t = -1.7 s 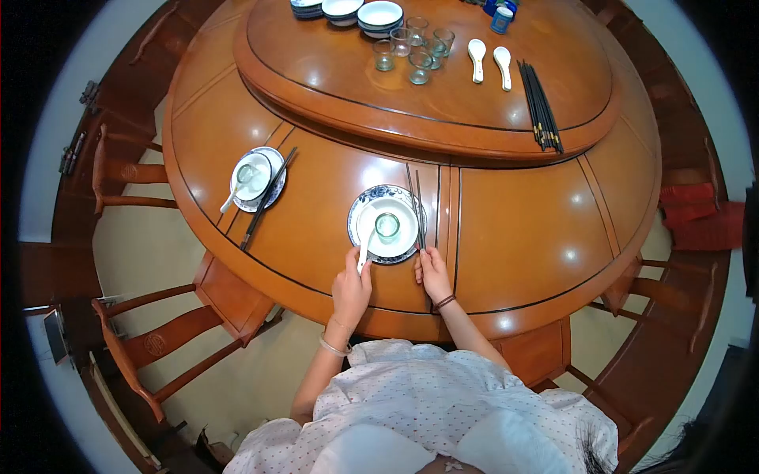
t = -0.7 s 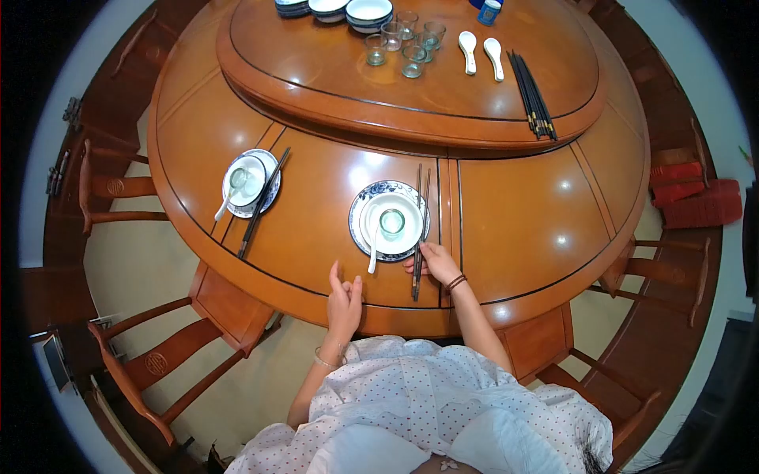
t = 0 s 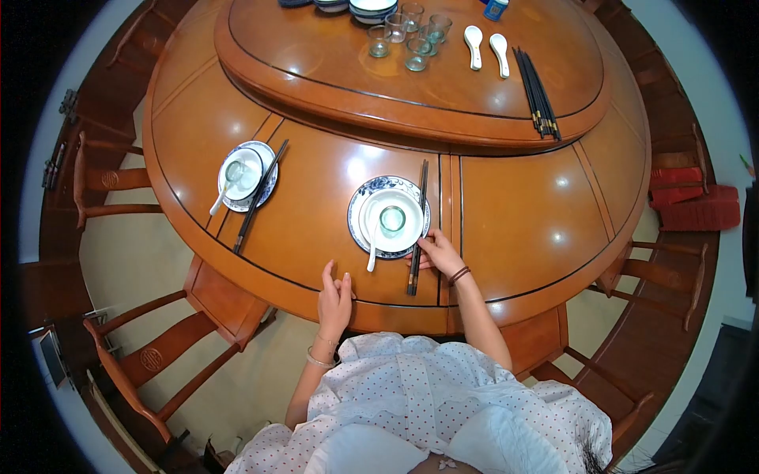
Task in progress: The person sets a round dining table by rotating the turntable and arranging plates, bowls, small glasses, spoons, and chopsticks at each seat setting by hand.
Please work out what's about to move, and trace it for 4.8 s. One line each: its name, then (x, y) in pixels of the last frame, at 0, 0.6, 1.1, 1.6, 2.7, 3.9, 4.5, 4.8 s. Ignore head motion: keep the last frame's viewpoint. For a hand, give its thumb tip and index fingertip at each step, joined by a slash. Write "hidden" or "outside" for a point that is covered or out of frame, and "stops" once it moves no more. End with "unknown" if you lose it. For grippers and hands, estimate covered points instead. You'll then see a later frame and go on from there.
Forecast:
round wooden turntable: (415, 36) (415, 36) (415, 36) (415, 36) (415, 36) (429, 23) (455, 33) (453, 37)
left hand: (346, 276)/(333, 263) (346, 277)/(333, 264) (363, 283)/(360, 278) (410, 275)/(412, 277) (386, 291)/(379, 300) (500, 248)/(496, 254) (573, 233)/(568, 234) (533, 160)/(524, 154)
right hand: (419, 236)/(420, 235) (419, 236)/(425, 227) (422, 237)/(425, 226) (420, 233)/(424, 226) (428, 147)/(435, 146) (422, 135)/(431, 111) (500, 146)/(505, 125) (508, 147)/(509, 127)

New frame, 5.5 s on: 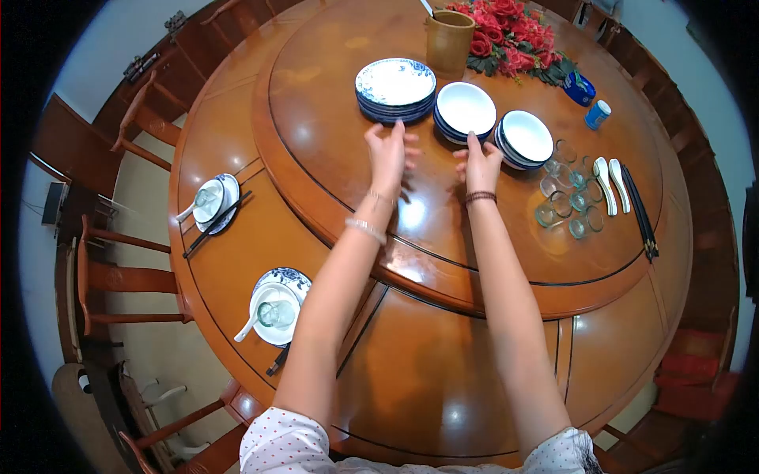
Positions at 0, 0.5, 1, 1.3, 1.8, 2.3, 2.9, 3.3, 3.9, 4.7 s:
blue-patterned white plate: (395, 82) (412, 92) (422, 99) (424, 101) (422, 299) (414, 383) (409, 378) (425, 384) stops
blue-rimmed white bowl: (465, 108) (486, 118) (496, 125) (504, 128) (546, 321) (447, 399) (418, 383) (435, 386) (427, 385) (426, 390)
left hand: (402, 121)/(392, 127) (398, 102)/(401, 113) (402, 117)/(402, 118) (410, 117)/(387, 104) (392, 329)/(363, 294) (399, 402)/(382, 376) (391, 398)/(375, 373) (404, 405)/(387, 378) (390, 408)/(376, 385) (404, 407)/(394, 378)
right hand: (469, 131)/(482, 144) (485, 138)/(498, 141) (499, 144)/(523, 138) (508, 151)/(526, 143) (548, 346)/(564, 321) (460, 419)/(480, 394) (427, 403)/(450, 381) (442, 406)/(464, 386) (434, 407)/(457, 385) (430, 411)/(454, 390)

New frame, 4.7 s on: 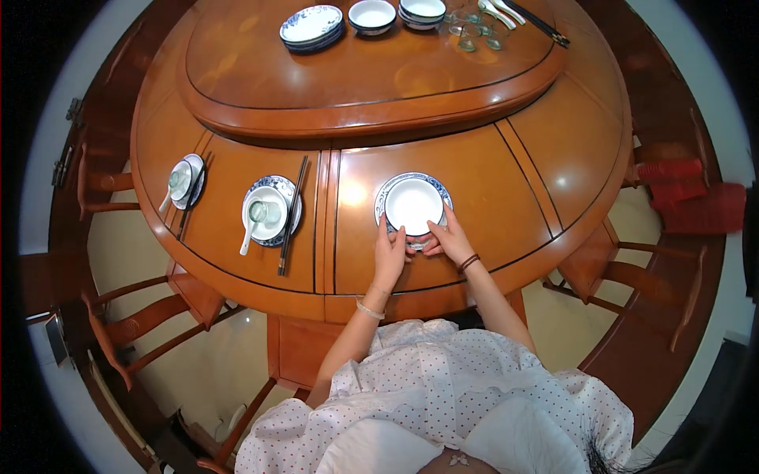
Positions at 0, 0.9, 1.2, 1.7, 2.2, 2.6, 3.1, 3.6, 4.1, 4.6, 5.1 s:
round wooden turntable: (372, 36) (391, 23) (398, 24) (398, 24) (398, 24) (398, 24) (398, 24) (398, 24) (398, 24) (381, 26) (392, 14)
small clear glass: (467, 39) (467, 39) (467, 39) (460, 39) (452, 47) (483, 84) (473, 164) (427, 204) stops
left hand: (403, 229)/(384, 212) (478, 160)/(470, 150) (508, 99)/(499, 91) (495, 75)/(479, 65) (473, 76)/(460, 69) (471, 84)/(464, 85) (457, 166)/(467, 151) (443, 209)/(421, 190) (440, 212)/(420, 194) (444, 205)/(417, 190) (504, 159)/(491, 141)
right hand: (429, 223)/(442, 203) (489, 97)/(498, 111) (469, 57)/(481, 49) (457, 46)/(468, 36) (450, 52)/(464, 46) (482, 91)/(480, 76) (488, 182)/(480, 139) (440, 213)/(428, 187) (468, 166)/(452, 141) (477, 124)/(475, 96) (456, 126)/(458, 98)

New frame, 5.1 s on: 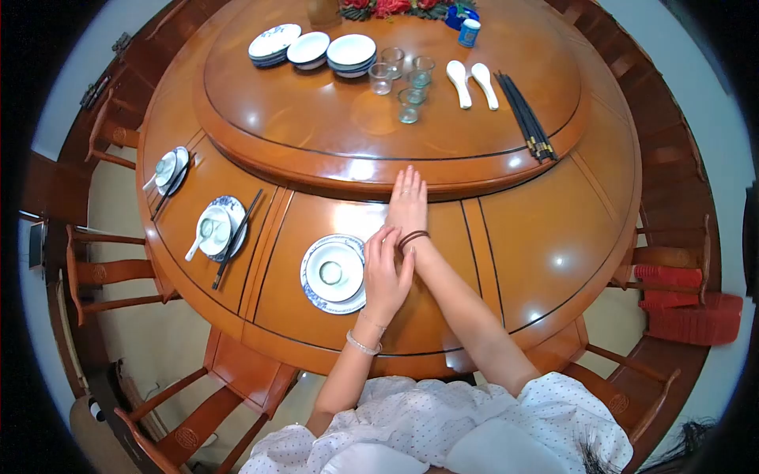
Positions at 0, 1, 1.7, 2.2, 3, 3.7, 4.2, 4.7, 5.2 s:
round wooden turntable: (391, 65) (395, 84) stops
white ceramic spoon: (459, 81) (432, 87) (464, 162) (465, 183) (447, 178) (303, 278) (319, 286) (317, 284) (315, 295)
pair of black chopsticks: hidden hidden hidden (482, 117) (487, 121) (391, 261) (376, 276) (363, 288) (362, 286)
left hand: (408, 251)/(397, 231) (449, 89)/(437, 89) (480, 161)/(474, 155) (484, 190)/(479, 185) (463, 193)/(459, 183) (311, 306)/(304, 297) (316, 303)/(304, 288) (319, 300)/(308, 287) (314, 331)/(300, 319)
right hand: (394, 200)/(404, 172) (451, 108)/(458, 102) (503, 141)/(514, 140) (495, 143)/(504, 146) (495, 146)/(500, 148) (412, 306)/(394, 311) (372, 323)/(368, 326) (352, 314)/(348, 321) (350, 311)/(341, 320)

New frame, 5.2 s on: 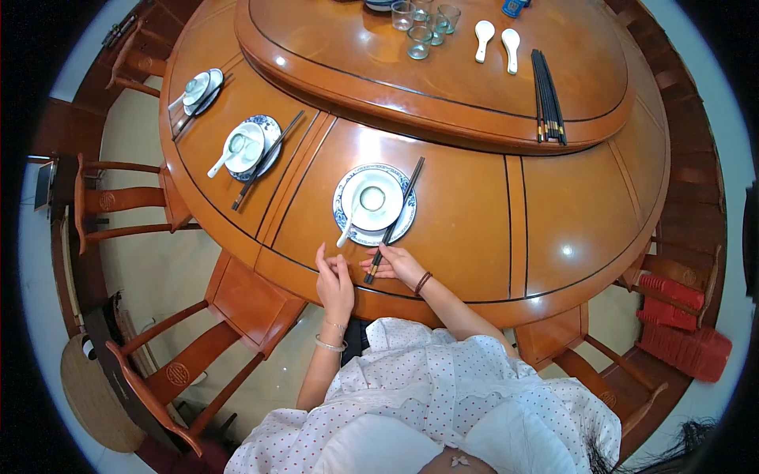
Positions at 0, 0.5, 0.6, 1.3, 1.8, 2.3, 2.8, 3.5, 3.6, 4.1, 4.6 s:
round wooden turntable: (434, 33) (434, 33) (434, 33) (434, 29) (432, 18) (437, 23) (448, 32) (443, 49) stops
blue-patterned white plate: outside outside outside outside outside outside outside outside outside (406, 22) (428, 23)
blue-rimmed white bowl: outside outside outside outside outside outside outside outside outside (487, 26) (504, 30)
left hand: (342, 258)/(327, 245) (360, 261)/(365, 257) (360, 261)/(364, 260) (347, 274)/(347, 292) (386, 255)/(386, 270) (456, 202)/(453, 212) (537, 195)/(533, 192) (444, 26)/(420, 34) (433, 11)/(408, 22) (443, 28)/(433, 28) (460, 30)/(442, 25)
right hand: (381, 243)/(369, 252) (379, 241)/(367, 254) (380, 241)/(371, 258) (470, 140)/(467, 106) (493, 149)/(489, 111) (545, 153)/(542, 119) (583, 150)/(589, 124) (504, 40)/(504, 44) (502, 27)/(501, 36) (512, 35)/(506, 40) (525, 37)/(523, 34)

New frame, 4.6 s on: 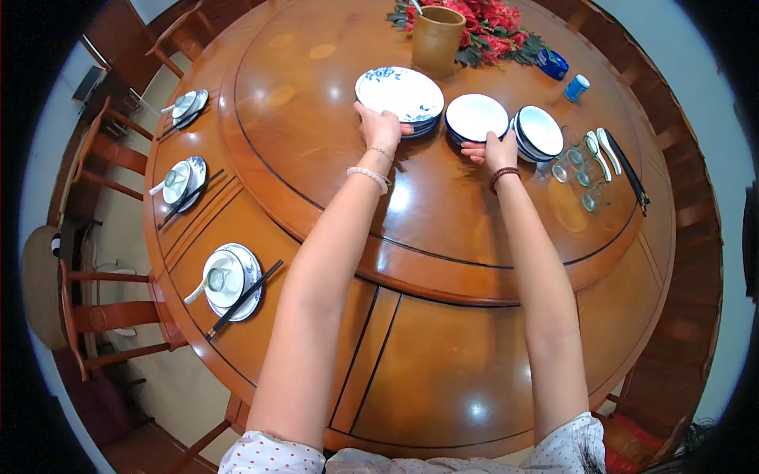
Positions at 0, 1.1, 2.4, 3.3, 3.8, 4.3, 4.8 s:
round wooden turntable: (434, 124) (434, 124) (434, 124) (487, 148) (549, 170) stops
blue-patterned white plate: (400, 95) (355, 359) (357, 357) (366, 359) stops
blue-rimmed white bowl: (477, 118) (352, 390) (356, 363) stops
small clear glass: (595, 197) (595, 197) (595, 197) (595, 197) (595, 197) (595, 197) (606, 221)
left hand: (383, 112)/(367, 102) (330, 389)/(319, 367) (335, 387)/(320, 366) (487, 359)/(481, 351) (554, 279)/(552, 266) (581, 204)/(575, 173) (577, 216)/(568, 189)
right hand: (489, 131)/(494, 128) (379, 398)/(391, 375) (427, 387)/(457, 367) (470, 302)/(470, 271) (592, 251)/(590, 271) (595, 226)/(599, 218) (583, 174)/(588, 182)

